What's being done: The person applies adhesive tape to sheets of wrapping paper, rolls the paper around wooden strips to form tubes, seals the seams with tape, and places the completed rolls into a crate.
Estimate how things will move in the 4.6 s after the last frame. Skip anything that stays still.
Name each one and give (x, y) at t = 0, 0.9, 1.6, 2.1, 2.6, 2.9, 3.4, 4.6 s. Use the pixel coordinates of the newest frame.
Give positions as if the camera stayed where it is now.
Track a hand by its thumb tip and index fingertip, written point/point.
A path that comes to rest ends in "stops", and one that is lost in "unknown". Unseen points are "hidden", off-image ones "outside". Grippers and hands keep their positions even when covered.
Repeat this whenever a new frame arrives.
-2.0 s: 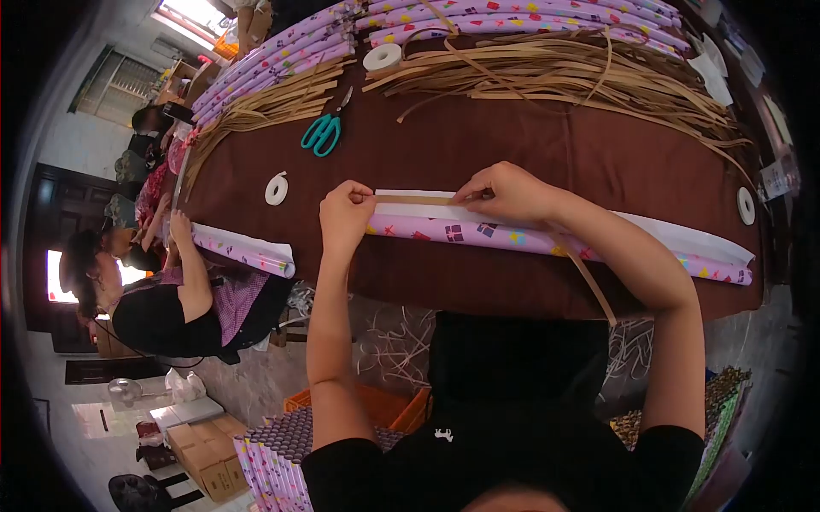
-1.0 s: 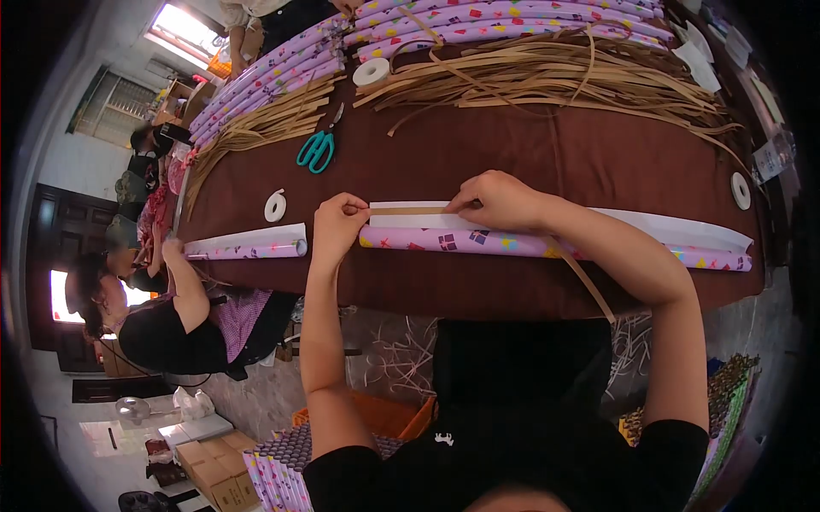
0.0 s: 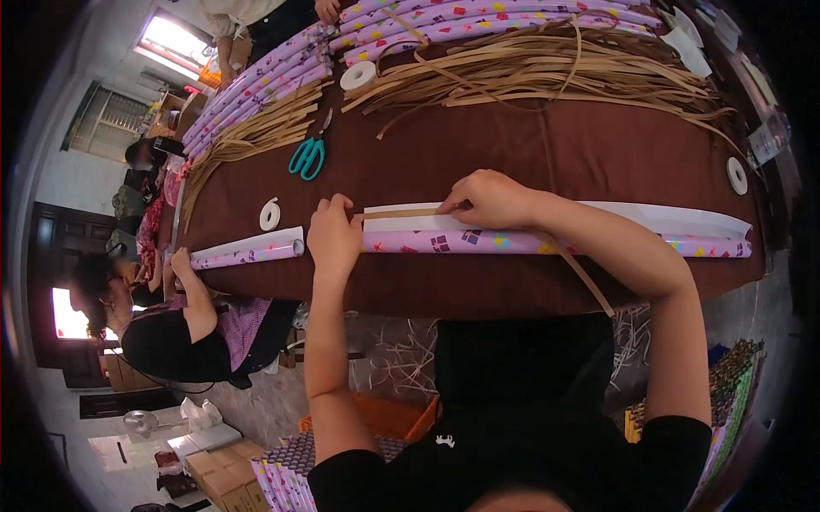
purple patterned wrapping paper roll: (538, 242) (530, 242) (556, 239) (565, 239) (571, 239) (571, 239) (588, 239) (586, 249)
long thin tan strip: (489, 215) (483, 214) (548, 218) (572, 211) (582, 212) (582, 212) (599, 212) (597, 220)
left hand: (357, 220)/(350, 211) (448, 235)/(438, 218) (448, 238)/(444, 215) (446, 237)/(443, 216) (447, 236)/(444, 216) (466, 230)/(453, 212) (577, 250)/(574, 222) (545, 272)/(550, 245)
right hand: (461, 215)/(444, 212) (454, 223)/(443, 214) (611, 231)/(617, 208) (622, 214)/(635, 191) (620, 214)/(633, 191) (619, 215)/(632, 190) (619, 215)/(634, 194) (731, 224)/(733, 221)

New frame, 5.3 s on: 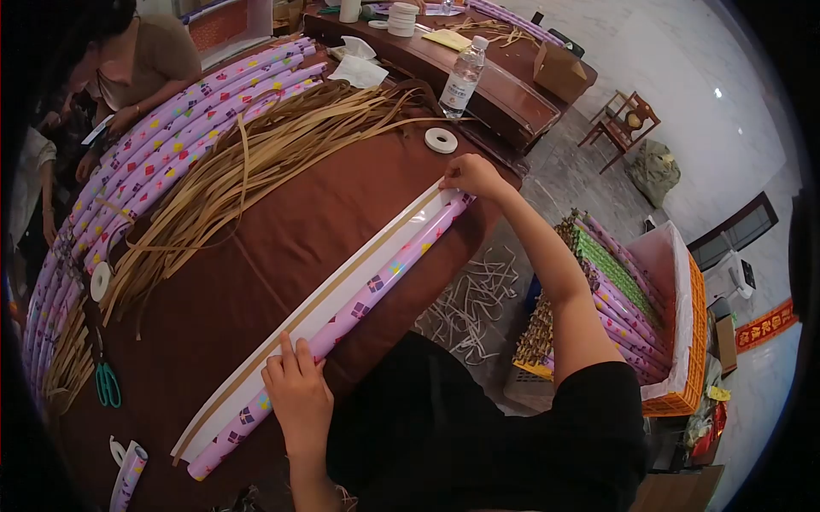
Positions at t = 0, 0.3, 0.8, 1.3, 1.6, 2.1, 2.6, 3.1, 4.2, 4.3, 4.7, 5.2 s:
purple patterned wrapping paper roll: (343, 312) (345, 311) (344, 310) (344, 311) (344, 310) (343, 311) (344, 309) (336, 316) (271, 304) (261, 309) (267, 300) (267, 299)
long thin tan strip: (325, 292) (327, 289) (328, 288) (327, 290) (328, 289) (326, 290) (327, 290) (320, 297) (257, 289) (246, 293) (253, 284) (252, 280)
left hand: (316, 364)/(299, 343) (316, 364)/(299, 343) (313, 364)/(298, 343) (315, 365)/(299, 344) (315, 365)/(299, 343) (316, 364)/(299, 343) (317, 365)/(299, 342) (317, 363)/(301, 340) (257, 342)/(244, 317) stops
right hand: (442, 189)/(450, 181) (451, 181)/(458, 167) (459, 175)/(458, 174) (460, 177)/(455, 175) (460, 176)/(455, 171) (457, 173)/(454, 173) (442, 189)/(456, 164) (464, 158)/(473, 135) (303, 301)/(295, 270) (289, 333)/(261, 288) (606, 417)/(492, 493) (609, 340)/(531, 376)

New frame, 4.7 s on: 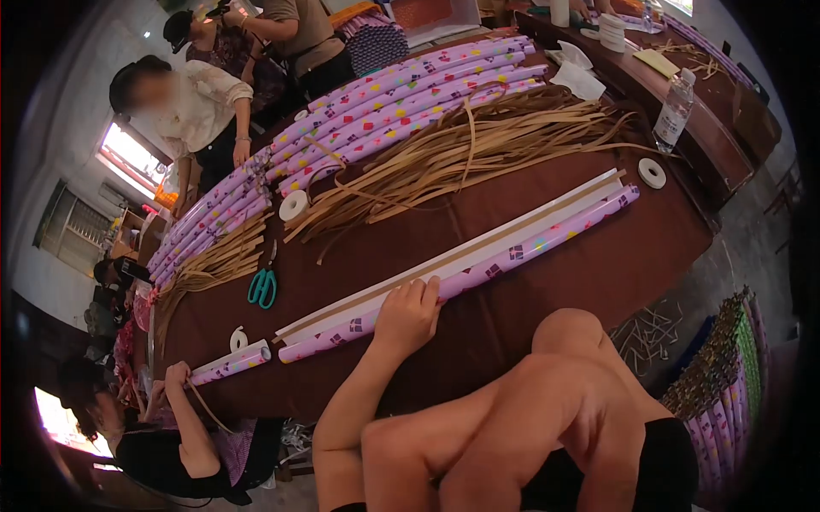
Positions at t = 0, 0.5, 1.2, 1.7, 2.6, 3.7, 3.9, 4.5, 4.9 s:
purple patterned wrapping paper roll: (464, 274) (465, 273) (441, 284) (442, 285) (457, 291) (467, 284) (466, 281) (466, 280) (473, 278)
long thin tan strip: (456, 256) (457, 252) (432, 263) (433, 264) hidden hidden hidden hidden hidden
right hand: (692, 473)/(599, 493) (723, 419)/(666, 418) (414, 257)/(401, 217) (487, 253)/(497, 240) (507, 284)/(482, 267) (505, 284)/(478, 266) (508, 279)/(477, 264) (507, 278)/(474, 262) (516, 277)/(484, 260)

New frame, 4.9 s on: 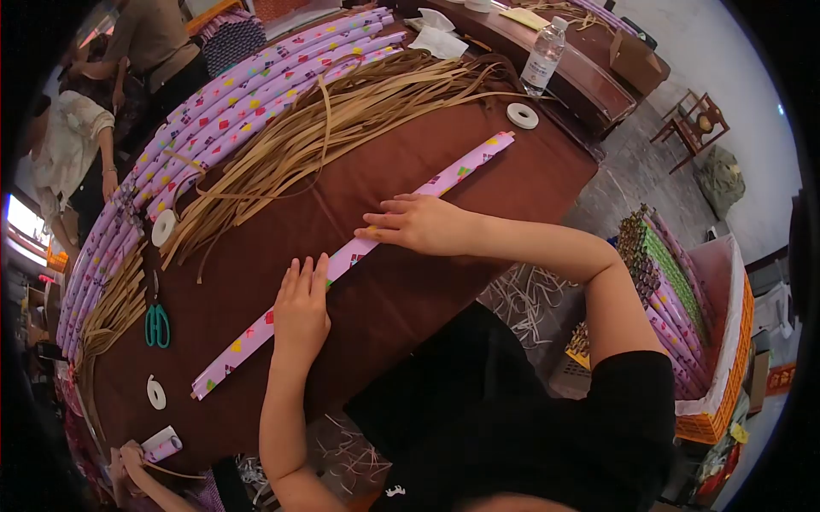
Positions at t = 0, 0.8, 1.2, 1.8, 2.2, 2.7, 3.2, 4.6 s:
left hand: (311, 294)/(320, 257) (314, 298)/(324, 258) (312, 298)/(321, 255) (313, 300)/(323, 256) (313, 299)/(322, 256) (312, 302)/(324, 257) (311, 301)/(323, 256) (328, 287)/(322, 253)
right hand: (396, 241)/(359, 231) (464, 172)/(465, 187) (457, 174)/(459, 180) (447, 181)/(450, 185) (445, 190)/(449, 187) (475, 178)/(462, 194) (504, 141)/(501, 161) (503, 145)/(513, 158)

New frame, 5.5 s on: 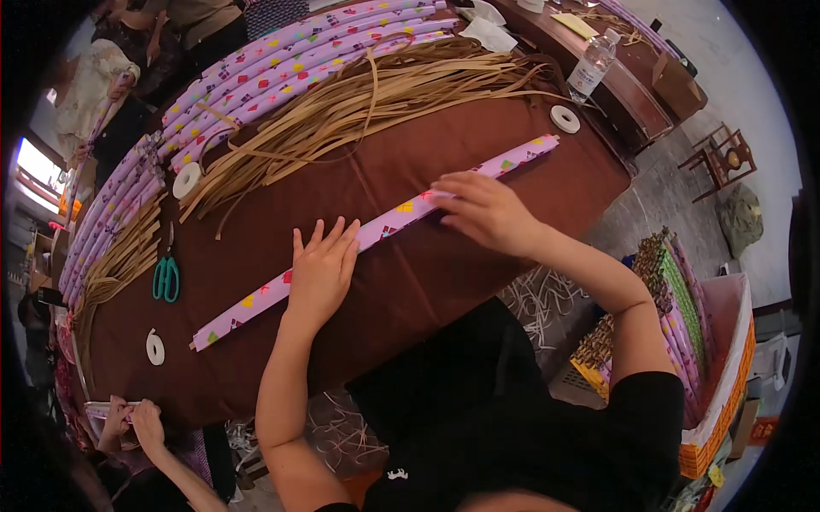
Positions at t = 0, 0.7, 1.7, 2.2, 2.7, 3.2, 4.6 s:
purple patterned wrapping paper roll: (379, 228) (379, 224) (416, 207) (402, 212) stops
left hand: (355, 245)/(356, 222) (361, 241)/(362, 214) (383, 226)/(377, 193) (382, 223)/(372, 190) stops
right hand: (450, 221)/(437, 198) (393, 250)/(376, 233) (395, 228)/(388, 188) (501, 165)/(502, 131) (425, 226)/(433, 156) (442, 238)/(441, 172) (539, 156)/(553, 122)

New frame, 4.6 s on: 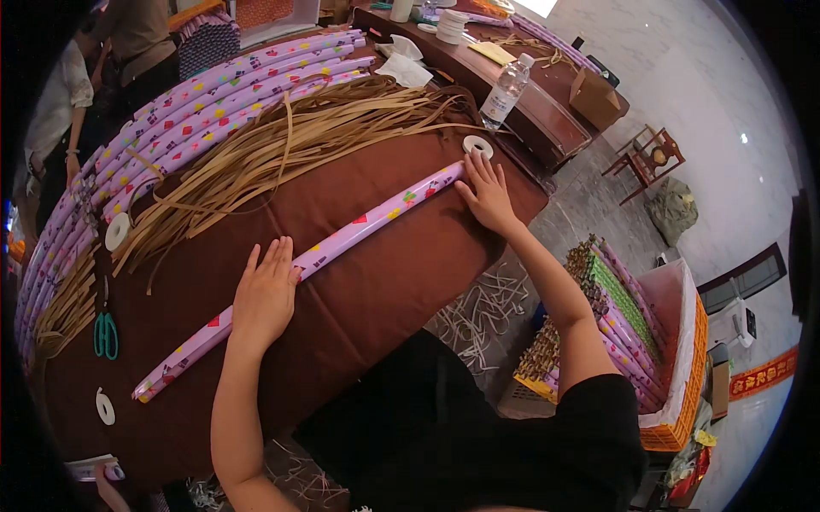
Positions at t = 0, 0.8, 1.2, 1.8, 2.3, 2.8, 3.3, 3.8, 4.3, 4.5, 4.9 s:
purple patterned wrapping paper roll: (320, 253) (322, 253) (322, 253) (306, 264) (271, 292) (259, 299) (265, 296) (261, 297) (260, 299) (259, 299) hidden
right hand: (451, 188)/(464, 153) (411, 195)/(430, 155) (413, 200)/(416, 166) (367, 199)/(375, 171) (382, 198)/(381, 174) (384, 197)/(380, 170) unknown

